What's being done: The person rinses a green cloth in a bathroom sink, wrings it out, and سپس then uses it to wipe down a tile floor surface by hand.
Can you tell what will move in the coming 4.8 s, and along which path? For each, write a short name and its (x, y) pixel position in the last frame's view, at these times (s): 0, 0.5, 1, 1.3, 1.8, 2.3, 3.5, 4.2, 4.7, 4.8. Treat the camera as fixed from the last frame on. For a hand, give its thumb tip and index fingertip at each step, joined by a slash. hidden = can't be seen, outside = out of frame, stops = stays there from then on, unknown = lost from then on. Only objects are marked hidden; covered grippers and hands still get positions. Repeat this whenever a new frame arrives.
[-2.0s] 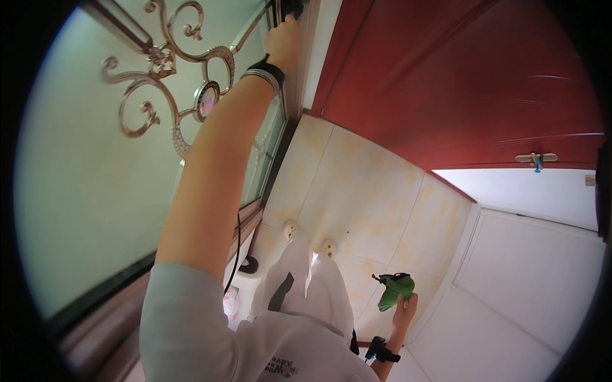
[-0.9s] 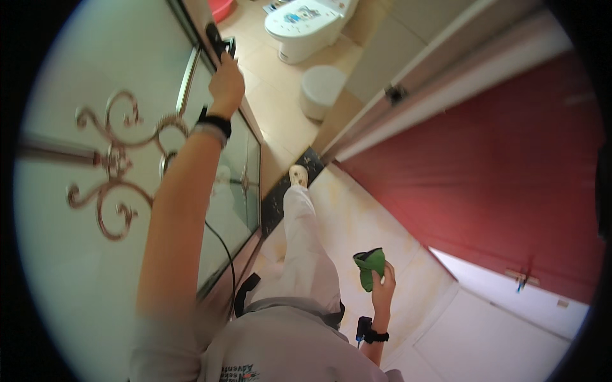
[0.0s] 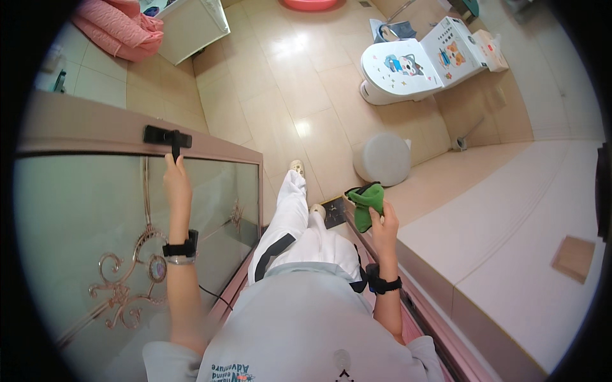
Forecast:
green cloth with black trim: (366, 202) (353, 82) outside outside outside outside outside outside stops
frosted glass door with ornate pattern: (156, 268) (128, 237) (148, 195) stops
left hand: (180, 156)/(175, 159) (158, 124)/(150, 133) (182, 26)/(180, 33) outside outside outside outside outside stops
right hand: (372, 209)/(376, 199) (360, 81)/(364, 78) outside outside outside outside outside outside stops

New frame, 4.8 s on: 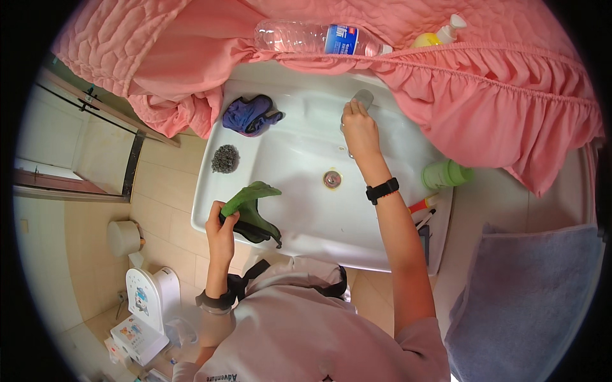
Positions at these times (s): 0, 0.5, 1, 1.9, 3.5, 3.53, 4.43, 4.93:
green cloth with black trim: (251, 210) (247, 212) (248, 227) (251, 222) (342, 171) (342, 171) (342, 173) (338, 183)
left hand: (235, 210)/(230, 215) (232, 212)/(226, 217) (231, 227)/(226, 231) (233, 224)/(229, 227) (329, 165)/(329, 163) (330, 166)/(329, 164) (340, 169)/(334, 165) (344, 171)/(334, 169)
right hand: (352, 117)/(350, 105) (349, 114)/(349, 109) (349, 118)/(350, 115) (352, 169)/(345, 170) (359, 164)/(357, 164) (359, 163)/(357, 165) (357, 165)/(355, 167) (357, 169)/(348, 171)

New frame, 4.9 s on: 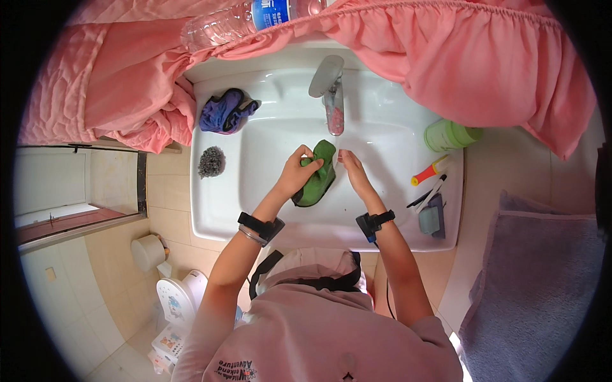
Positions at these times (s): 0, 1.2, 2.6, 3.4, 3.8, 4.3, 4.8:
green cloth with black trim: (317, 176) (320, 172) (306, 184) (303, 191) (313, 189) (318, 170) (326, 165)
left hand: (321, 161)/(309, 161) (302, 181)/(295, 164) (285, 206)/(287, 199) (280, 221)/(288, 216) (279, 189)/(283, 183) (284, 166)/(289, 166) (314, 157)/(312, 163)
right hand: (340, 153)/(334, 155) (323, 171)/(322, 165) (328, 161)/(327, 163) (328, 206)/(327, 200) (340, 182)/(345, 174) (340, 165)/(348, 161) (338, 154)/(342, 155)

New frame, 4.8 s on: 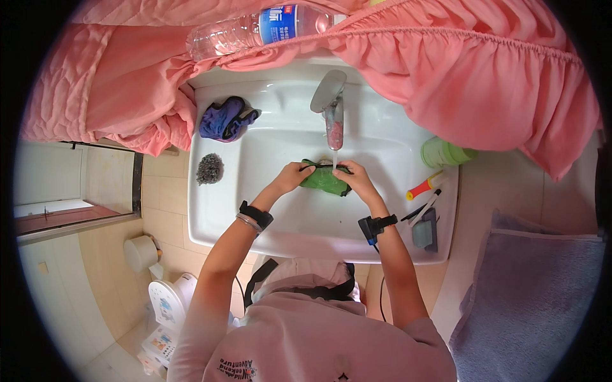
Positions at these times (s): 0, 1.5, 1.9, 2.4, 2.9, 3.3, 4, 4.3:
green cloth with black trim: (325, 179) (317, 170) (313, 172) (313, 173) (312, 174) (323, 181) (324, 184) (315, 179)
left hand: (314, 170)/(311, 176) (328, 164)/(336, 173) (324, 166)/(333, 177) (324, 166)/(333, 178) (323, 168)/(329, 181) (305, 166)/(308, 177) (317, 172)/(322, 184) (323, 172)/(327, 182)
right hand: (337, 169)/(340, 169) (339, 150)/(337, 165) (336, 156)/(335, 168) (337, 157)/(336, 169) (336, 156)/(335, 166) (338, 156)/(342, 170) (342, 157)/(341, 169) (335, 157)/(336, 169)

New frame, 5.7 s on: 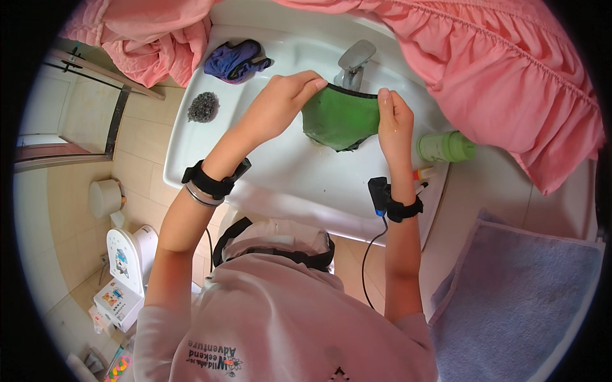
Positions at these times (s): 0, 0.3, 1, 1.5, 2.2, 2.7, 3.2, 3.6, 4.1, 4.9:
green cloth with black trim: (340, 117) (335, 116) (308, 142) (320, 151) (340, 157) (328, 152) (348, 136) (352, 126) (312, 116) (317, 156)
left hand: (323, 83)/(319, 89) (322, 97)/(314, 101) (340, 174)/(336, 171) (294, 148)/(300, 141) (336, 149)/(349, 137) (323, 140)/(330, 135) (352, 132)/(348, 128) (375, 95)/(375, 100) (296, 77)/(299, 76) (278, 146)/(282, 138)
right hand: (380, 88)/(384, 111) (367, 100)/(371, 113) (340, 151)/(327, 160) (345, 161)/(338, 150) (342, 152)/(337, 151) (345, 152)/(346, 153) (361, 138)/(362, 133) (366, 134)/(344, 129) (334, 148)/(322, 150) (338, 152)/(336, 149)

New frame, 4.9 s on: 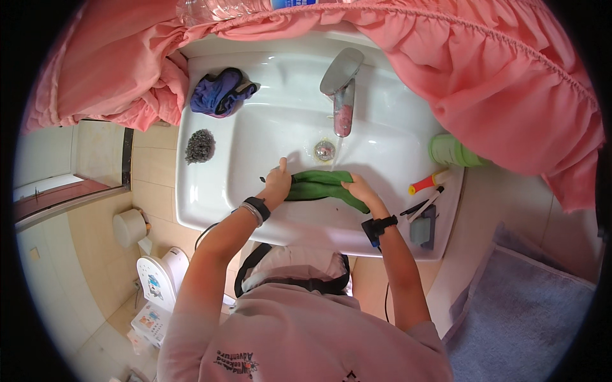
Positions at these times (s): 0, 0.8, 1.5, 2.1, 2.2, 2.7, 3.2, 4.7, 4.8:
green cloth with black trim: (320, 187) (333, 176) (328, 173) (335, 178) (338, 176) (332, 176) (338, 178) (321, 166) (323, 178)
left hand: (280, 182)/(283, 173) (312, 172)/(317, 167) (311, 160)/(316, 162) (340, 154)/(336, 157) (339, 153)/(337, 154) (336, 148)/(333, 155) (339, 154)/(335, 158) (319, 179)/(310, 161) (319, 197)/(315, 174)
right hand: (341, 181)/(338, 176) (354, 161)/(345, 154) (346, 161)/(342, 157) (344, 148)/(342, 155) (345, 148)/(342, 156) (342, 150)/(340, 158) (343, 150)/(342, 159) (331, 176)/(330, 166) (331, 184)/(328, 171)

